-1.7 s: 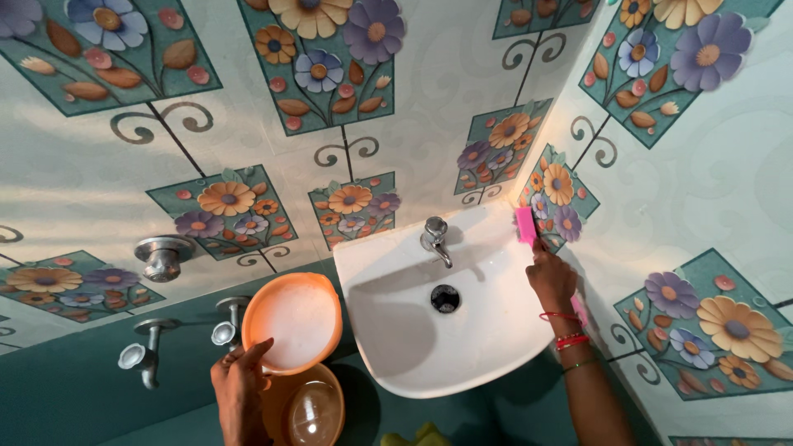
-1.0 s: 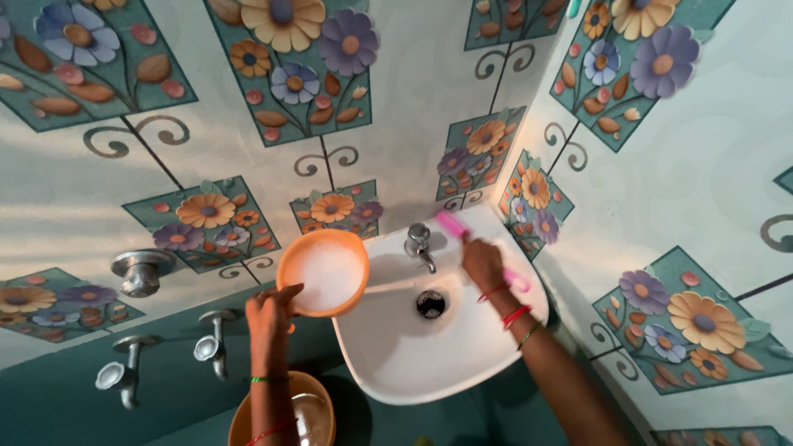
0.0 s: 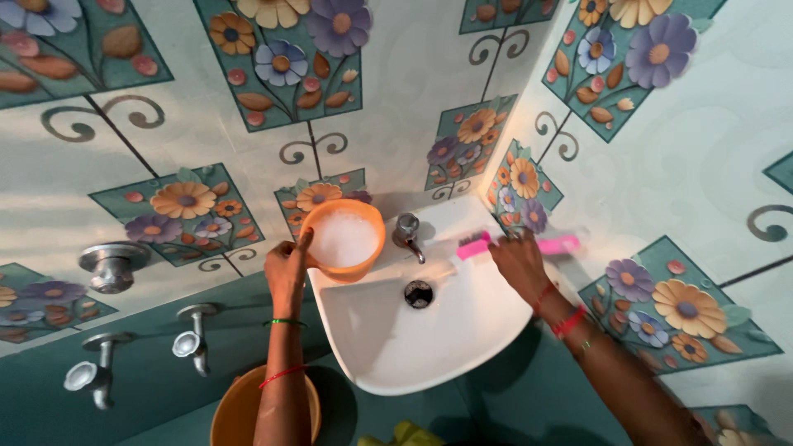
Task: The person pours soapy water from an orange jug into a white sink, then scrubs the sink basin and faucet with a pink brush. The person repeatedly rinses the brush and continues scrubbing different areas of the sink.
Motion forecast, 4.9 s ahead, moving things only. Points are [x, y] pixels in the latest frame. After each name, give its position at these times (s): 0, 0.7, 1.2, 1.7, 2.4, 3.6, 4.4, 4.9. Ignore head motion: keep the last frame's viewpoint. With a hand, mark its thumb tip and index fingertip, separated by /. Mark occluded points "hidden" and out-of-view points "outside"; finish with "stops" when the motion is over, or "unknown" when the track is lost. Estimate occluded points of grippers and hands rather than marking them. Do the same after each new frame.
pink scrub brush: [518, 247] [521, 236] [548, 267] [556, 304] [539, 293] [494, 298] [422, 344] [459, 349]
left hand: [308, 233]/[305, 257] [375, 310]/[361, 313] [391, 332]/[380, 329] [385, 331]/[376, 332] [385, 327]/[377, 331] [383, 323]/[377, 321] [366, 326]/[356, 314] [367, 328]/[362, 319]
right hand: [503, 251]/[499, 250] [505, 243]/[506, 244] [531, 275]/[531, 279] [539, 313]/[539, 315] [514, 299]/[520, 304] [478, 301]/[470, 296] [409, 348]/[410, 349] [444, 359]/[440, 361]

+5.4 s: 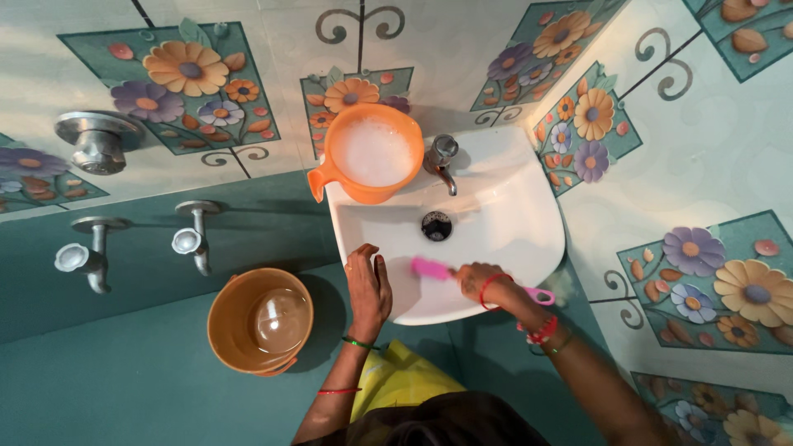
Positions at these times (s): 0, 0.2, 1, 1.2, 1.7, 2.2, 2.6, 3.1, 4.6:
pink scrub brush: [483, 282] [526, 283] [544, 278] [595, 264] [598, 281] [615, 261] [596, 255] [568, 217] [547, 227]
left hand: [380, 258]/[376, 249] [380, 255]/[376, 247] [389, 249]/[382, 239] [390, 245]/[384, 236] [390, 248]/[384, 237] [390, 251]/[381, 239] [389, 251]/[380, 240] [392, 251]/[384, 240] [397, 252]/[384, 240]
right hand: [464, 279]/[465, 283] [501, 279]/[493, 281] [508, 275]/[521, 279] [541, 262]/[557, 265] [560, 277]/[548, 275] [573, 259]/[578, 263] [561, 257]/[564, 258] [546, 220]/[545, 217] [526, 231]/[514, 223]

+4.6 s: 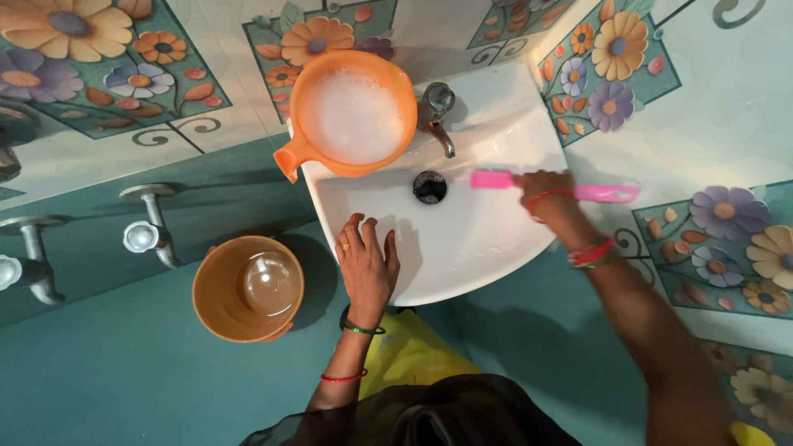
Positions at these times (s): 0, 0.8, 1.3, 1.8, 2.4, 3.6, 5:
pink scrub brush: [554, 187] [542, 262] [512, 272] [389, 240] [387, 231] [442, 287] [482, 265]
left hand: [390, 234]/[374, 221] [391, 231]/[373, 219] [392, 238]/[376, 224] [315, 263]/[312, 248] [300, 261]/[301, 248] [334, 226]/[314, 209] [370, 99]/[359, 100]
right hand: [530, 193]/[516, 184] [513, 264]/[499, 264] [487, 273]/[467, 258] [366, 230]/[359, 210] [376, 236]/[359, 200] [424, 303]/[393, 270] [467, 256]/[453, 240]

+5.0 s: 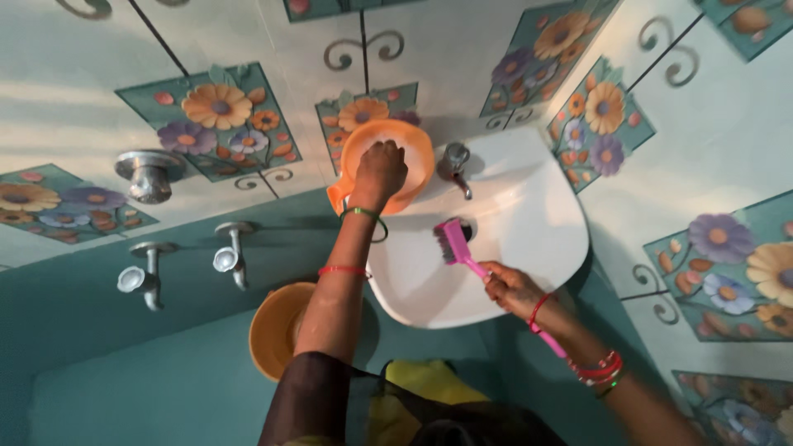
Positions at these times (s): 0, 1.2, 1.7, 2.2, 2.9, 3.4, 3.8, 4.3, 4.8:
pink scrub brush: [503, 291] [452, 292] [442, 293] [446, 292] [537, 278] [578, 263] [565, 273] [581, 268] [567, 254]
left hand: [400, 152]/[392, 153] [387, 248]/[389, 234] [391, 241]/[388, 218] [397, 240]/[391, 215] [399, 241]/[390, 219] [408, 261]/[394, 233] stops
right hand: [488, 282]/[476, 269] [445, 295]/[436, 285] [428, 294]/[410, 276] [429, 293]/[410, 270] [515, 288]/[497, 279] [549, 275]/[547, 273] [542, 282]/[535, 281] [556, 277]/[553, 272] [547, 261]/[537, 256]

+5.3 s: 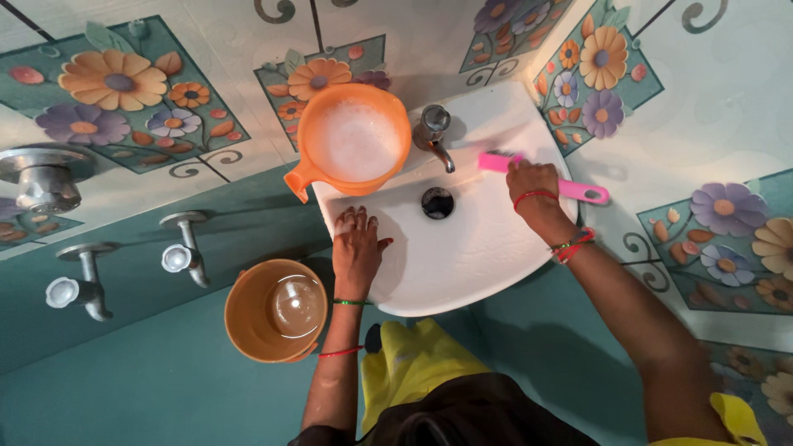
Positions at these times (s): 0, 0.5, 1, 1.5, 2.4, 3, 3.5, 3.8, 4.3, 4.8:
pink scrub brush: [543, 178] [558, 157] [450, 187] [444, 190] [472, 241] [479, 264] [493, 225] [491, 240] [527, 239] [517, 242]
right hand: [520, 178]/[516, 168] [535, 168]/[516, 156] [447, 204]/[419, 194] [438, 207]/[411, 200] [444, 240]/[445, 239] [456, 262]/[457, 265] [471, 227]/[472, 219] [470, 246]/[465, 221] [502, 235]/[493, 218] [489, 234]/[483, 226]

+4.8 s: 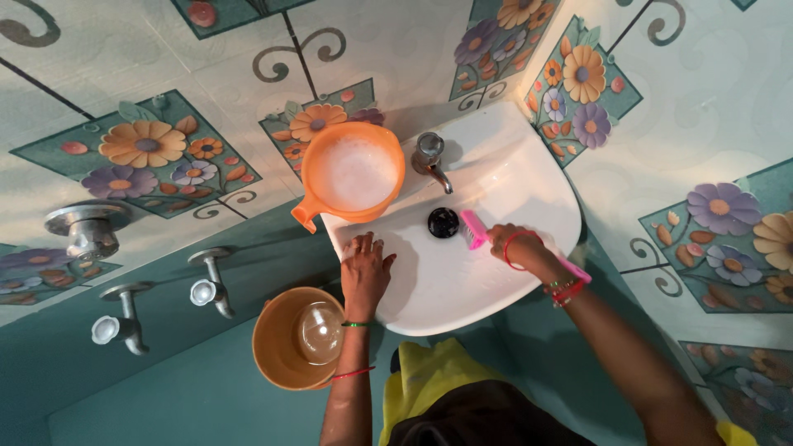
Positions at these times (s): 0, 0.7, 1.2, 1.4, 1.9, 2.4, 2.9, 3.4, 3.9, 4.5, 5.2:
pink scrub brush: [525, 250] [536, 219] [527, 225] [561, 191] [575, 198] [637, 230] [586, 200] [550, 143] [608, 230] [588, 332] [590, 218]
left hand: [394, 257]/[379, 246] [393, 258]/[378, 246] [392, 259]/[378, 246] [393, 260]/[378, 248] [392, 257]/[376, 247] [391, 258]/[374, 249] [393, 260]/[376, 248] [395, 265]/[379, 252] [397, 268]/[381, 255] [395, 274]/[381, 258] [410, 288]/[393, 269]
right hand: [497, 245]/[490, 237] [511, 215]/[510, 209] [503, 227]/[501, 219] [533, 187]/[535, 183] [541, 201]/[541, 203] [591, 237]/[590, 237] [561, 185]/[572, 164] [527, 130]/[539, 114] [578, 215]/[588, 195] [553, 311]/[567, 282] [555, 218]/[555, 214]

